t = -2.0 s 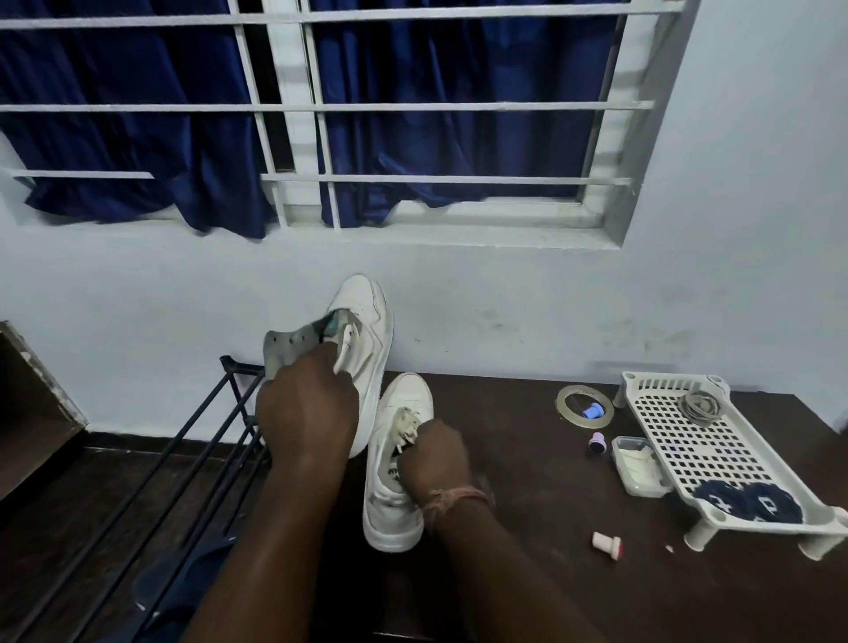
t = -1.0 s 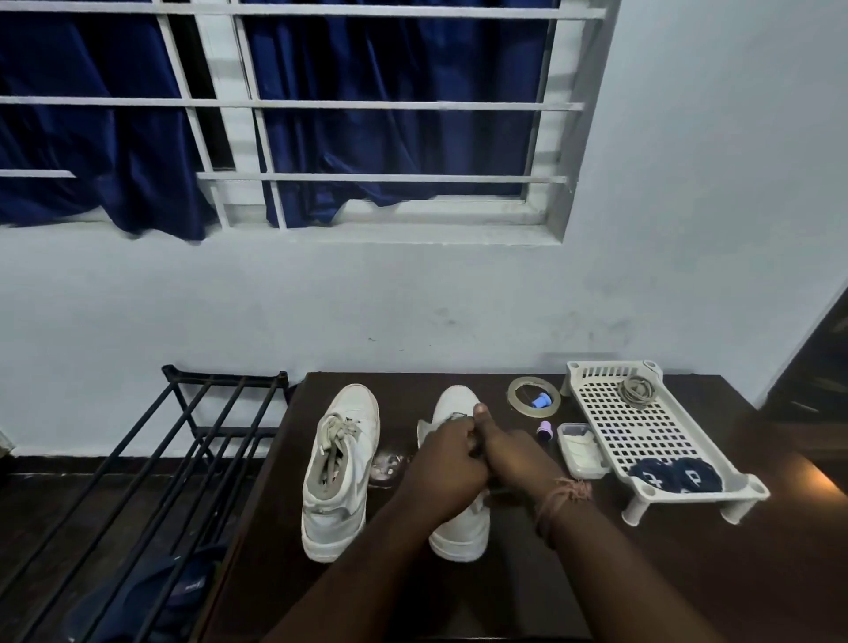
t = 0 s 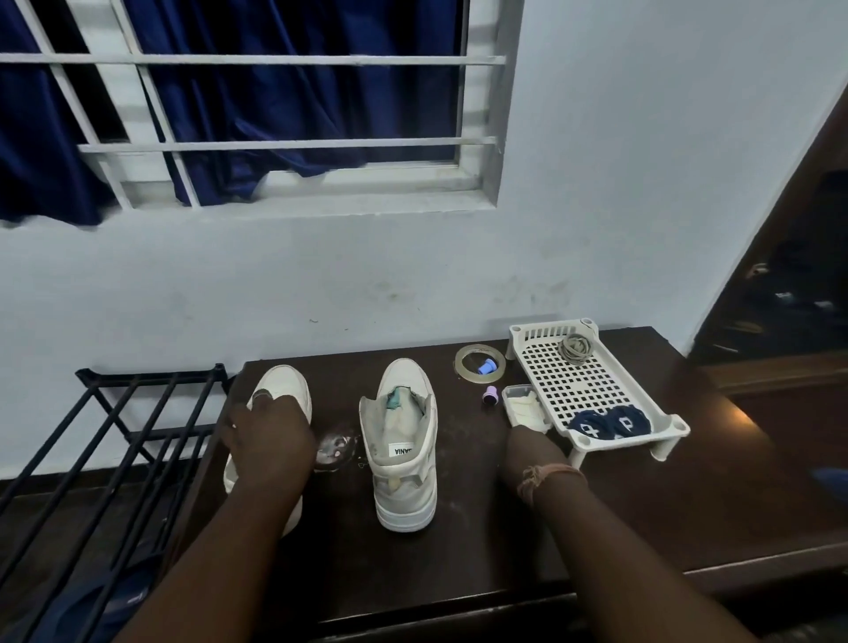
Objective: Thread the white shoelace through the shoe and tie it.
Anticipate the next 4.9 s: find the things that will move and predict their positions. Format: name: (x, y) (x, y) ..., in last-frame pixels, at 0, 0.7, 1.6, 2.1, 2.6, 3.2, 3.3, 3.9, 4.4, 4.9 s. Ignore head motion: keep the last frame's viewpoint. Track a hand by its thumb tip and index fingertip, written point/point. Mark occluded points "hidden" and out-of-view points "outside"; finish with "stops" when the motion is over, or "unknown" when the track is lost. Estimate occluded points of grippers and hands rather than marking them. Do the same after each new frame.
white high-top sneaker with open tongue: (403, 445) (403, 445) (403, 445) (403, 445) (403, 445) (403, 445) (403, 445) (403, 445) (403, 445) (417, 470)
white shoelace: (575, 347) (573, 341) (535, 316) (421, 324) (385, 401) (346, 385) (347, 382) (350, 384) (366, 391) (374, 407)
left hand: (278, 439)/(280, 432) (530, 357)/(528, 349) (535, 304)/(535, 330) (412, 327)/(416, 346) (380, 403)/(393, 408) (350, 384)/(346, 374) (352, 381)/(344, 377) (355, 393)/(369, 389) (377, 406)/(375, 356) (363, 406)/(371, 409)
right hand: (526, 452)/(517, 454) (572, 356)/(577, 343) (526, 317)/(522, 329) (458, 348)/(459, 347) (421, 419)/(409, 397) (412, 346)/(408, 362) (426, 319)/(420, 332) (365, 372)/(361, 383) (406, 393)/(380, 388) (393, 415)/(396, 403)

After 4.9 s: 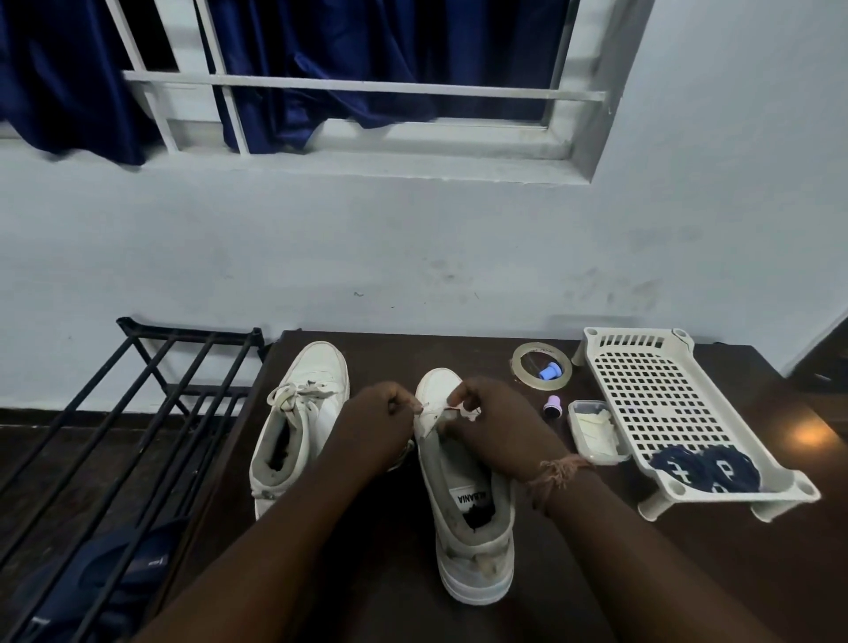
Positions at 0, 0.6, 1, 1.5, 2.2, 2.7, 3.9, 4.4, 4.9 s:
white shoelace: (424, 411) (430, 426) (437, 427) (433, 427) (433, 425) (436, 430) (472, 399) (446, 424) (460, 421)
left hand: (410, 406)/(420, 411) (428, 425)/(429, 428) (426, 430)/(431, 436) (424, 397)/(422, 421) (449, 426)/(429, 437) (438, 443)/(440, 442) (442, 443)/(440, 441) (441, 444)/(439, 440) (435, 442)/(432, 434)
right hand: (445, 423)/(450, 409) (460, 443)/(442, 444) (446, 422)/(456, 441) (451, 420)/(449, 431) (465, 428)/(446, 430) (446, 427)/(448, 427) (529, 353)/(520, 363) (461, 416)/(461, 415) (457, 428)/(468, 428)

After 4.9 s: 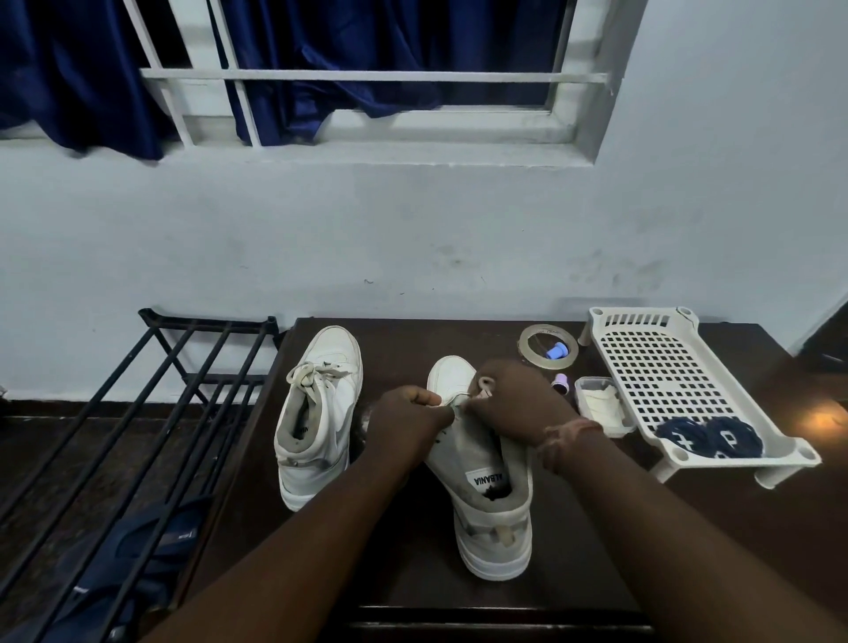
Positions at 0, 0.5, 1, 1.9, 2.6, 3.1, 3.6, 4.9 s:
white shoelace: (470, 395) (504, 362) (425, 376) (481, 396) (478, 361) (449, 371) (425, 365) (387, 399)
left hand: (447, 416)/(443, 409) (454, 415)/(444, 410) (411, 366)/(412, 354) (454, 408)/(453, 382) (478, 367)/(476, 320) (440, 317)/(448, 295) (337, 315)/(323, 285) (472, 399)/(481, 398)
right hand: (468, 402)/(478, 402) (542, 338)/(541, 348) (473, 402)/(466, 396) (514, 377)/(519, 393) (494, 330)/(480, 331) (466, 388)/(475, 368) (522, 345)/(524, 371) (499, 398)/(494, 402)

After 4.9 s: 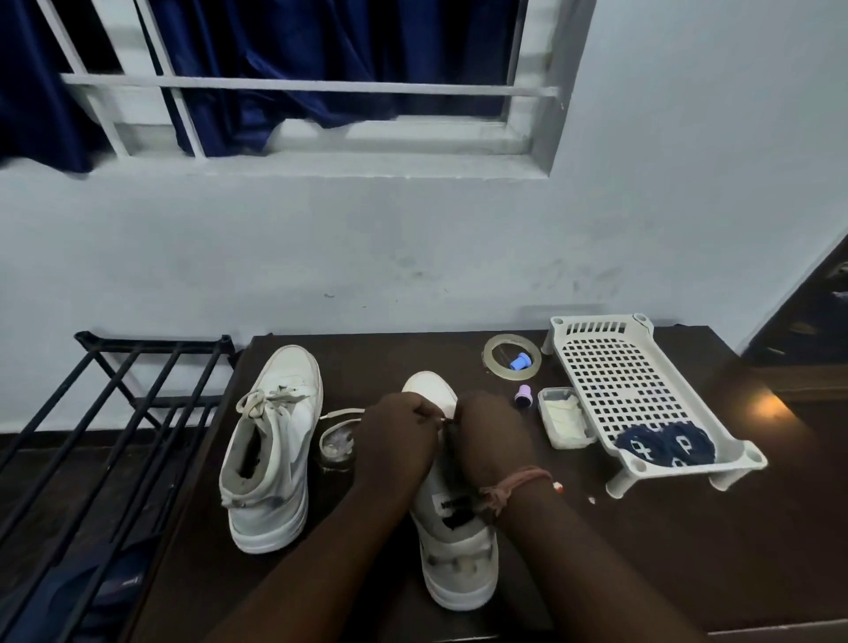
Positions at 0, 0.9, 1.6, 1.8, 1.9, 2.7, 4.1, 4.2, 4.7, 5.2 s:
white shoelace: (344, 424) (374, 414) (430, 415) (421, 413) (410, 414) (459, 410) (456, 415) (445, 418) (447, 418) (408, 398)
left hand: (434, 420)/(442, 418) (441, 417)/(446, 427) (421, 434)/(407, 412) (430, 436)/(398, 442) (426, 437)/(399, 433) (425, 436)/(401, 421) (407, 419)/(397, 451) (393, 418)/(396, 441) (385, 395)/(383, 393) (352, 301)/(352, 286)
right hand: (461, 417)/(456, 421) (464, 424)/(456, 430) (495, 374)/(487, 376) (487, 371)/(483, 375) (465, 428)/(460, 432) (520, 345)/(525, 362) (440, 417)/(479, 442) (457, 428)/(478, 441) (478, 372)/(495, 401) (512, 315)/(506, 302)

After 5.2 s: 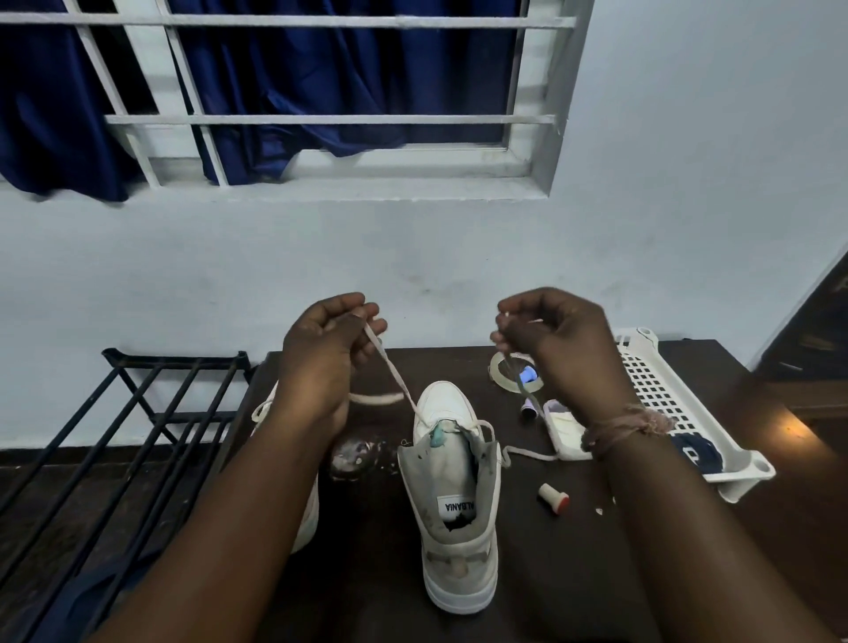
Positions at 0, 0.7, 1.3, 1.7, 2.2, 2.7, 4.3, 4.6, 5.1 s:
white shoelace: (413, 404) (447, 425) (417, 423) (448, 319) (450, 225) (445, 260) (467, 432) (458, 322) (449, 123)
left hand: (361, 313)/(361, 299) (413, 416)/(405, 433) (363, 337)/(374, 325) (390, 151)/(386, 137) outside (401, 0)/outside (425, 381)/(424, 405) (417, 131)/(438, 141) outside
right hand: (512, 325)/(505, 312) (479, 435)/(487, 445) (509, 385)/(504, 382) (504, 145)/(498, 131) outside outside (499, 349)/(504, 357) (516, 126)/(492, 120) outside

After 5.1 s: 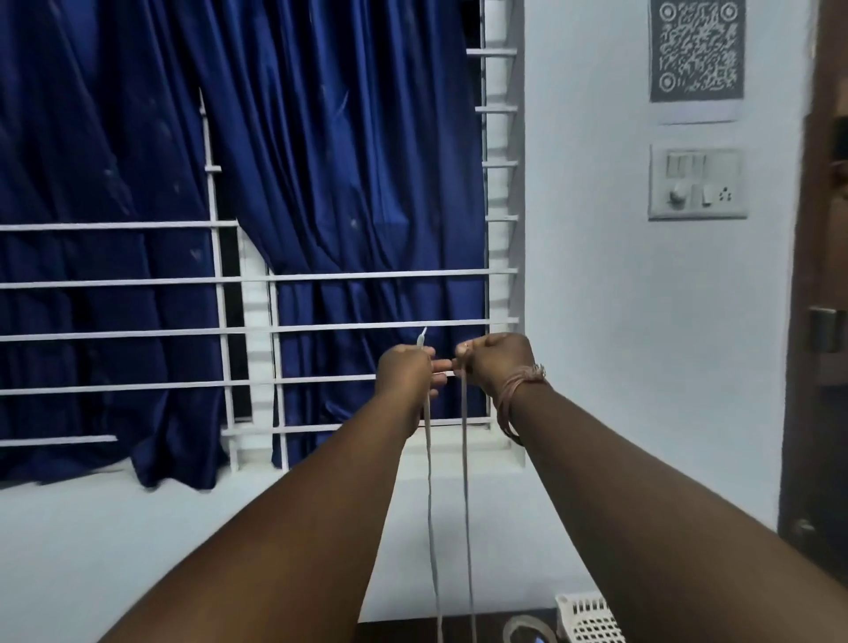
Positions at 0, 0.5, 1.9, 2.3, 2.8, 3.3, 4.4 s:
white shoelace: (449, 497) (460, 513) outside outside outside (451, 500) (457, 478)
left hand: (424, 355)/(436, 352) (431, 360)/(436, 362) outside outside (415, 582)/(417, 589) (422, 354)/(426, 358) (442, 343)/(443, 340)
right hand: (463, 361)/(459, 361) (480, 359)/(475, 357) outside outside (502, 596)/(505, 598) (462, 348)/(459, 349) (461, 329)/(463, 334)

